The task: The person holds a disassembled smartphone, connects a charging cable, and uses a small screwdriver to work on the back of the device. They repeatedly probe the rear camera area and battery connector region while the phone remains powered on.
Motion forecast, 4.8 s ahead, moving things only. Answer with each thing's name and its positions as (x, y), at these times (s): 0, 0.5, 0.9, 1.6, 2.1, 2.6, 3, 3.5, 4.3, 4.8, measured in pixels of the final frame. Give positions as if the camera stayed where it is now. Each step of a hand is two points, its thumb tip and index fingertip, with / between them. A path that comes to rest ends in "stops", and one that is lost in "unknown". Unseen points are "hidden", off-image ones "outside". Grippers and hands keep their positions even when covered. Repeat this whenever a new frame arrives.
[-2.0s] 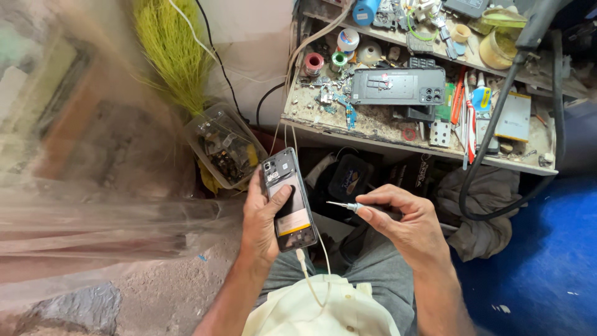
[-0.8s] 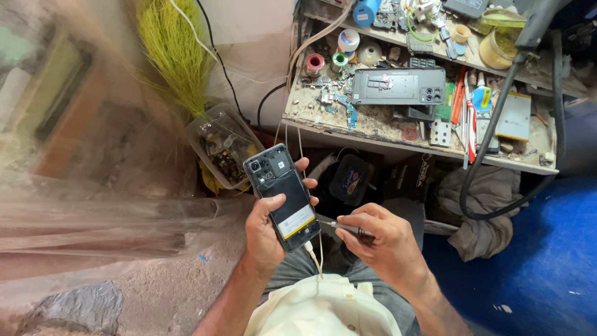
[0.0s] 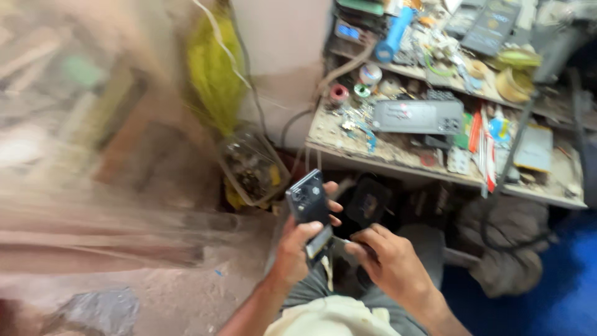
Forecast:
black smartphone with back cover removed: (311, 215) (312, 216) (314, 213) (315, 211) (305, 207) (300, 211) (302, 213) (331, 211) (335, 217) (335, 219)
small precision screwdriver: (356, 246) (356, 245) (356, 242) (360, 244) (373, 233) (406, 163) (405, 164) (373, 205) (367, 220) (373, 222)
white charging cable: (327, 273) (329, 273) (330, 271) (332, 268) (334, 273) (329, 278) (329, 278) (354, 281) (354, 288) (353, 288)
left hand: (316, 227)/(326, 188) (317, 227)/(328, 187) (318, 225)/(330, 184) (319, 226)/(332, 183) (305, 216)/(321, 176) (296, 211)/(317, 185) (301, 209)/(300, 183) (331, 206)/(337, 193) (335, 212)/(342, 209) (337, 213)/(343, 212)
right hand: (349, 250)/(353, 239) (348, 246)/(351, 235) (348, 244)/(351, 231) (350, 247)/(355, 222) (367, 237)/(375, 225) (398, 161)/(407, 156) (396, 162)/(404, 157) (378, 203)/(373, 201) (362, 222)/(362, 213) (363, 226)/(367, 216)

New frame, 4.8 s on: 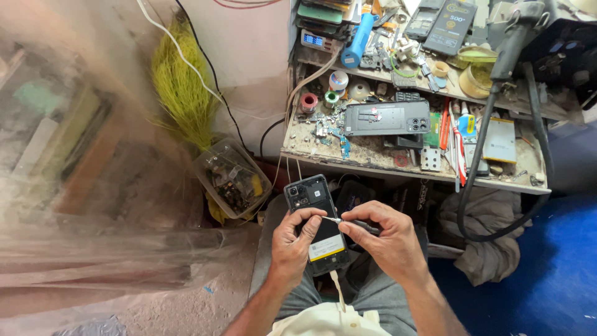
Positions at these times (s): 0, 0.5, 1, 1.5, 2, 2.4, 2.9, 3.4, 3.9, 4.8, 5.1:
black smartphone with back cover removed: (316, 225) (314, 226) (314, 222) (315, 222) (315, 222) (316, 222) (317, 215) (320, 214) (320, 214) (317, 215) (298, 219)
small precision screwdriver: (353, 225) (353, 220) (329, 209) (329, 208) (329, 208) (330, 209) (335, 209) (340, 212) (340, 212) (353, 204) (387, 165)
white charging cable: (340, 292) (336, 289) (330, 283) (331, 283) (331, 284) (326, 281) (319, 285) (291, 178) (290, 178) (287, 176) (313, 274)
left hand: (318, 219)/(324, 217) (320, 221)/(323, 210) (321, 226)/(323, 215) (322, 228)/(325, 217) (322, 229)/(325, 218) (321, 229)/(325, 217) (319, 230)/(330, 214) (321, 231)/(331, 214) (322, 233)/(332, 216) (319, 232)/(330, 216) (304, 224)/(313, 215)
right hand: (343, 229)/(346, 219) (342, 222)/(346, 210) (320, 211)/(321, 198) (319, 210)/(323, 198) (321, 212)/(323, 199) (322, 213)/(325, 200) (330, 212)/(335, 203) (333, 214)/(337, 203) (333, 219)/(340, 201) (348, 208)/(356, 196) (377, 163)/(384, 157)

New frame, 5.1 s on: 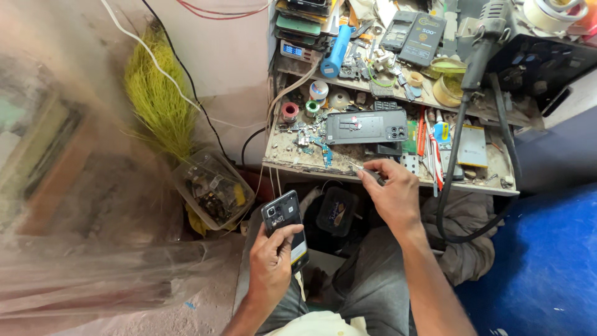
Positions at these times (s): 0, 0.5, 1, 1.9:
black smartphone with back cover removed: (285, 231) (286, 233) (304, 238) (303, 239)
small precision screwdriver: (370, 174) (371, 171) (346, 236) (345, 237)
white charging cable: (301, 287) (305, 290) (328, 304) (327, 305)
left hand: (291, 236)/(300, 227) (292, 234)/(298, 224) (304, 232)/(312, 227) (308, 236)/(313, 230)
right hand: (361, 172)/(367, 166) (363, 173)/(371, 165) (336, 244)/(338, 230) (336, 239)/(340, 228)

